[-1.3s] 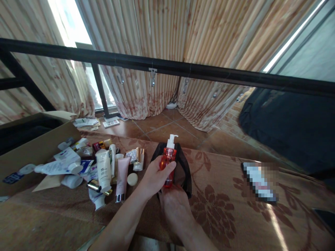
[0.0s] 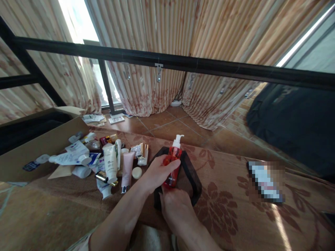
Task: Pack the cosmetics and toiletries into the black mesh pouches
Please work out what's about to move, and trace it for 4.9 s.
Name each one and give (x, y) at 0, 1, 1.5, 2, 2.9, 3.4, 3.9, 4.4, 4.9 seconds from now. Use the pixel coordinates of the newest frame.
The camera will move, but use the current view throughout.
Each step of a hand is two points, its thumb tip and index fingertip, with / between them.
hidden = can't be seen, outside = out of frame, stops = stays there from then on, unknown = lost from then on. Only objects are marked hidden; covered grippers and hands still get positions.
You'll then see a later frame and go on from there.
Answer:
red pump bottle: (173, 164) (171, 162) (172, 162) (172, 162) (175, 161) (176, 161) (176, 161) (172, 161) (165, 164)
left hand: (181, 161)/(179, 165) (167, 147)/(178, 157) (168, 148)/(178, 158) (172, 150)/(177, 161) (184, 169)/(181, 162) (184, 170)/(181, 163) (184, 170)/(181, 165) (180, 164)/(177, 158) (167, 151)/(173, 152)

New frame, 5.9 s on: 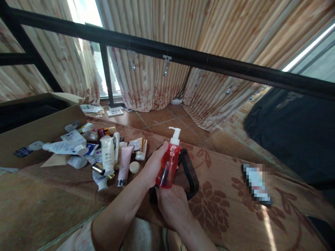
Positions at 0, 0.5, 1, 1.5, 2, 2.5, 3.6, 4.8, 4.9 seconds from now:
red pump bottle: (170, 161) (171, 163) (171, 163) (166, 156) (171, 172) (168, 164) stops
black mesh pouch: (176, 176) (176, 176) (176, 175) (176, 175) (173, 175) (167, 175) (174, 166) (175, 163) (175, 163)
left hand: (168, 141)/(178, 154) (168, 143)/(170, 163) (167, 142)/(171, 163) (176, 151)/(172, 148) (177, 163)/(170, 171) (164, 148)/(164, 140) (159, 155)/(161, 146) (163, 149)/(160, 142) (165, 147)/(161, 142)
right hand: (160, 188)/(156, 192) (160, 187)/(155, 185) (159, 187)/(155, 185) (160, 187)/(156, 187) (157, 193)/(154, 189) (165, 183)/(162, 177) (191, 164)/(187, 162) (197, 175)/(194, 172) (202, 180)/(199, 176)

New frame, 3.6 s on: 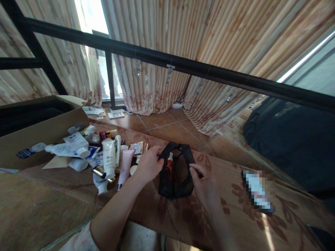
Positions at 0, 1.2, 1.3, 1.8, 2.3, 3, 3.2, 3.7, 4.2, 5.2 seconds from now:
black mesh pouch: (175, 170) (176, 167) (176, 167) (176, 167) (176, 168) (174, 168) (170, 166) (176, 168) stops
left hand: (160, 159)/(163, 149) (164, 153)/(162, 146) (166, 151)/(163, 146) (167, 148)/(162, 144) (169, 166)/(171, 150) (159, 165)/(166, 154) (160, 164)/(167, 153) (159, 168)/(168, 157) (159, 157)/(160, 150) (130, 144)/(129, 139)
right hand: (192, 169)/(188, 166) (198, 180)/(195, 177) (204, 186)/(200, 182) (203, 179)/(199, 175) (185, 172)/(184, 165) (192, 167)/(188, 164) (183, 171)/(181, 165) (164, 183)/(162, 174) (161, 178)/(159, 175) (162, 179)/(160, 174)

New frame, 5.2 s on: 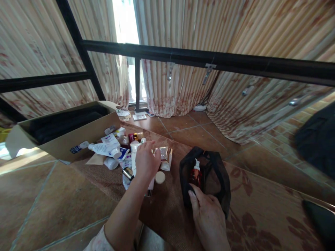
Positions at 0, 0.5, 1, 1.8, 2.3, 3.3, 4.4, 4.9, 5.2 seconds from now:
white tube with blue band: (135, 158) (135, 157) (166, 165) (178, 171) (177, 171) (174, 165) (171, 169) (172, 162) (172, 158)
left hand: (158, 149)/(156, 143) (146, 156)/(145, 145) (171, 148)/(177, 151) (177, 151)/(191, 159) (176, 151)/(189, 158) (174, 148)/(183, 152) (170, 144)/(177, 158) (168, 149)/(173, 146) (176, 153)/(173, 146)

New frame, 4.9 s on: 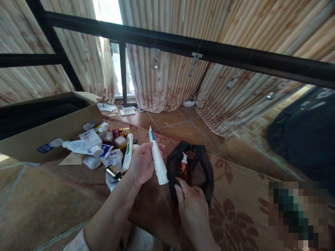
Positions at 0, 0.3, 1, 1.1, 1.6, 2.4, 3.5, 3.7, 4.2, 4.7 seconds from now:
white tube with blue band: (158, 158) (158, 154) (158, 151) (156, 148) (151, 141) (170, 143) (175, 148) (175, 150) (176, 150) (177, 151)
left hand: (154, 145)/(160, 141) (162, 148)/(159, 141) (160, 146)/(157, 136) (157, 143)/(154, 134) (160, 145)/(156, 136) (173, 153)/(178, 152) (176, 162)/(180, 154) (177, 162)/(180, 155) (177, 163)/(181, 155) (179, 165)/(181, 153)

